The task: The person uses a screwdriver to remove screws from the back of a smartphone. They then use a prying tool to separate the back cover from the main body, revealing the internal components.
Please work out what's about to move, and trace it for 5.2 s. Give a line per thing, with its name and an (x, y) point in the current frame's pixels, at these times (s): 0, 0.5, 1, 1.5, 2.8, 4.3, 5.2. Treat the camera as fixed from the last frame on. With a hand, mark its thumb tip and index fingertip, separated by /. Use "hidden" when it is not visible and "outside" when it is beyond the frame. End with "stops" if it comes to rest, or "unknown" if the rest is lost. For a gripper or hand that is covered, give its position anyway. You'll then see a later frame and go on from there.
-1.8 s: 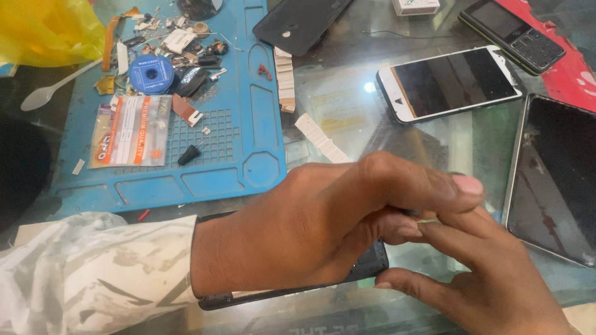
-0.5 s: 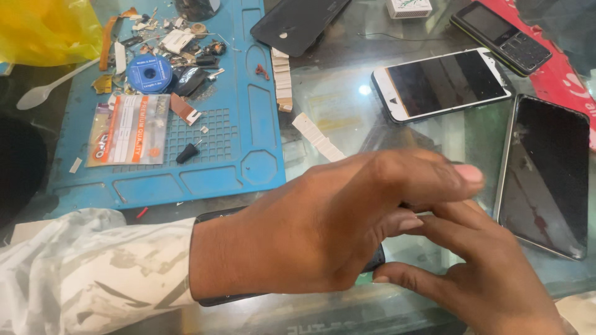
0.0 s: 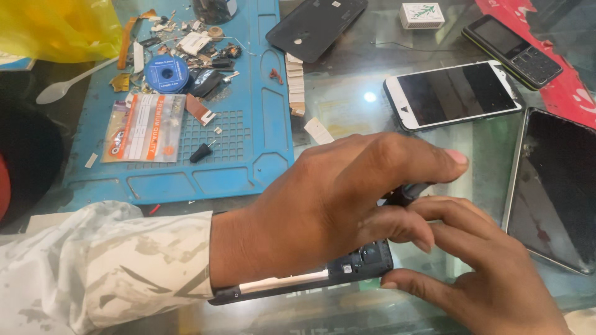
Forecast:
black and teal screwdriver: (400, 195) (400, 192) (398, 187) (401, 199) (392, 202) (391, 184) (392, 184)
left hand: (421, 238)/(436, 165) (424, 239)/(434, 154) (404, 223)/(423, 144) (412, 236)/(434, 176) (405, 234)/(428, 172) (412, 226)/(414, 138) (410, 218)/(421, 139)
right hand: (390, 285)/(398, 233) (389, 286)/(393, 231) (389, 289)/(392, 234) (391, 288)/(400, 231) (391, 283)/(397, 227) (387, 285)/(390, 232) (385, 284)/(381, 227)

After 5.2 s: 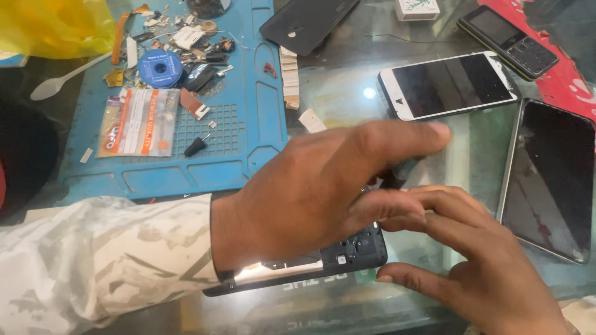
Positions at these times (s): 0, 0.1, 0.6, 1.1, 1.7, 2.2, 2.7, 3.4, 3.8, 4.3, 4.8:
black smartphone with exposed back: (298, 262) (298, 253) (316, 236) (321, 237) (327, 231) (322, 239) (325, 248) (332, 247) (339, 208) (286, 80) (278, 85)
black and teal screwdriver: (396, 177) (400, 147) (250, 177) (250, 211) (260, 209) (263, 207) (258, 207) (239, 222) (221, 182) (171, 81) (175, 91)
left hand: (413, 211)/(426, 130) (401, 187)/(408, 94) (277, 210)/(282, 155) (248, 310)/(228, 215) (254, 282)/(251, 195) (248, 277)/(261, 199) (244, 293)/(283, 192) (260, 282)/(285, 198) (253, 215)/(267, 181) (212, 97)/(186, 70) (204, 105)/(182, 80)
right hand: (386, 280)/(384, 224) (385, 277)/(384, 221) (382, 285)/(383, 183) (390, 281)/(378, 188) (394, 282)/(394, 180) (400, 300)/(388, 199) (391, 316)/(396, 217) (398, 307)/(398, 230) (405, 228)/(390, 182) (352, 76)/(344, 60) (349, 93)/(340, 71)

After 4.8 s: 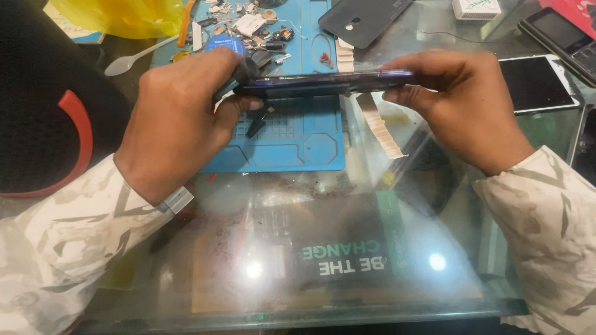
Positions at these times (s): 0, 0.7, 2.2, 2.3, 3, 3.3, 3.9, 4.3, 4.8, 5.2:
black smartphone with exposed back: (324, 84) (332, 90) (346, 91) (347, 86) (351, 89) (351, 77) (349, 70) (352, 64) (374, 79) (376, 82)
black and teal screwdriver: (231, 84) (234, 102) (257, 109) (257, 107) (253, 97) (249, 82) (239, 72) (234, 67) (245, 98) (236, 95)
left hand: (255, 99)/(239, 74) (248, 111)/(247, 91) (241, 112)/(258, 92) (244, 110)/(265, 85) (259, 108)/(261, 91) (270, 92)/(268, 69) (273, 83)/(271, 48) (263, 71)/(260, 58) (294, 103)/(289, 56) (294, 99)/(289, 61)
right hand: (392, 96)/(385, 74) (398, 90)/(391, 71) (418, 94)/(400, 75) (430, 89)/(405, 71) (412, 88)/(411, 67) (418, 88)/(415, 64) (418, 81)/(419, 59) (425, 75)/(433, 44) (453, 62)/(442, 32) (454, 60)/(459, 34)

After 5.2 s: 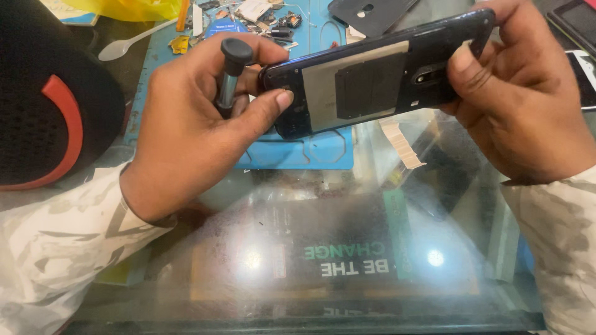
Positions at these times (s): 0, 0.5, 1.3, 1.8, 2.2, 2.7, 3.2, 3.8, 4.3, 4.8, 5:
black smartphone with exposed back: (374, 76) (378, 74) (387, 62) (389, 64) (387, 63) (389, 65) (390, 66) (391, 68) (394, 61) (392, 53) (393, 51)
black and teal screwdriver: (226, 93) (250, 91) (230, 189) (258, 153) (253, 153) (256, 156) (258, 154) (262, 154) (225, 120) (228, 76) (223, 63)
left hand: (287, 96)/(281, 56) (269, 90)/(269, 68) (303, 220)/(271, 135) (308, 162)/(284, 122) (305, 162)/(284, 121) (310, 169)/(286, 124) (310, 163)/(290, 124) (308, 162)/(286, 128) (277, 97)/(258, 114) (291, 54)/(292, 54) (283, 55)/(285, 58)
right hand: (458, 51)/(463, 22) (409, 82)/(459, 81) (427, 70)/(465, 78) (430, 71)/(466, 75) (429, 75)/(466, 78) (427, 75)/(467, 75) (431, 76)/(470, 76) (429, 77)/(467, 75) (430, 84)/(479, 78) (432, 82)/(475, 78) (433, 89)/(477, 75)

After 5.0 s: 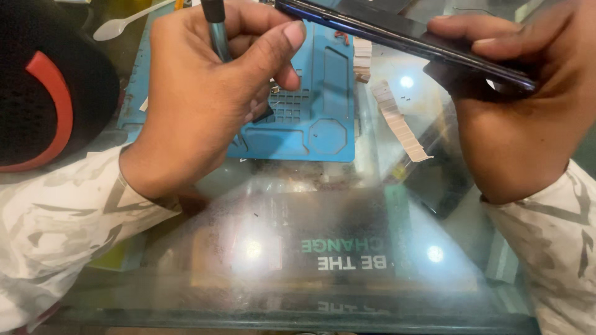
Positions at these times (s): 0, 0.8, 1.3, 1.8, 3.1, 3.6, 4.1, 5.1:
black smartphone with exposed back: (405, 35) (387, 37) (380, 53) (379, 38) (410, 54) (415, 53) (407, 50) (449, 25)
black and teal screwdriver: (222, 48) (219, 48) (222, 45) (212, 39) (301, 76) (297, 73) (272, 51) (286, 76)
left hand: (286, 39)/(288, 43) (273, 28)/(279, 48) (275, 35)/(267, 55) (264, 38)/(264, 51) (241, 34)/(270, 5) (255, 61)/(270, 40) (268, 58)/(272, 39) (304, 78)/(295, 71)
right hand: (446, 78)/(496, 63) (437, 88)/(483, 74) (440, 70)/(473, 69) (435, 82)/(469, 87) (431, 96)/(477, 66) (436, 93)/(490, 73) (427, 93)/(484, 71) (458, 53)/(474, 27)

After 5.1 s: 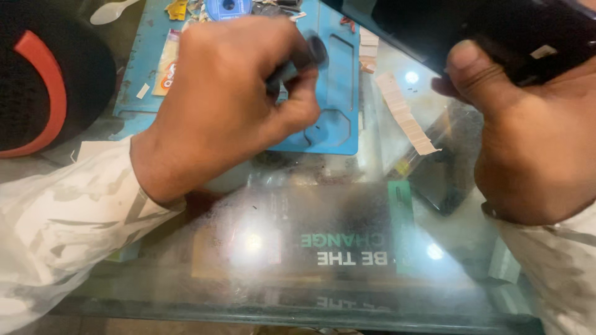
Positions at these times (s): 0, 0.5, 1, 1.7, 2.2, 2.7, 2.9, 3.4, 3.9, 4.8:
black smartphone with exposed back: (456, 23) (408, 34) (407, 41) (405, 80) (456, 117) (431, 159) (421, 168) (420, 172) (446, 166) (447, 180)
black and teal screwdriver: (284, 73) (298, 131) (292, 118) hidden hidden hidden hidden (238, 147) stops
left hand: (303, 73)/(294, 65) (291, 147)/(281, 130) (303, 135)/(294, 113) (327, 276)/(311, 208) (232, 192)/(231, 173) (366, 218)/(407, 110) (358, 227)/(391, 129) (355, 228)/(390, 119) (373, 200)/(419, 130) (370, 198)/(400, 164)
right hand: (464, 53)/(481, 27) (430, 60)/(467, 30) (425, 56)/(468, 32) (438, 104)/(472, 77) (504, 140)/(515, 115) (483, 164)/(468, 142) (483, 166)/(456, 138) (481, 223)/(479, 119) (487, 207)/(527, 139) (486, 199)/(510, 184)

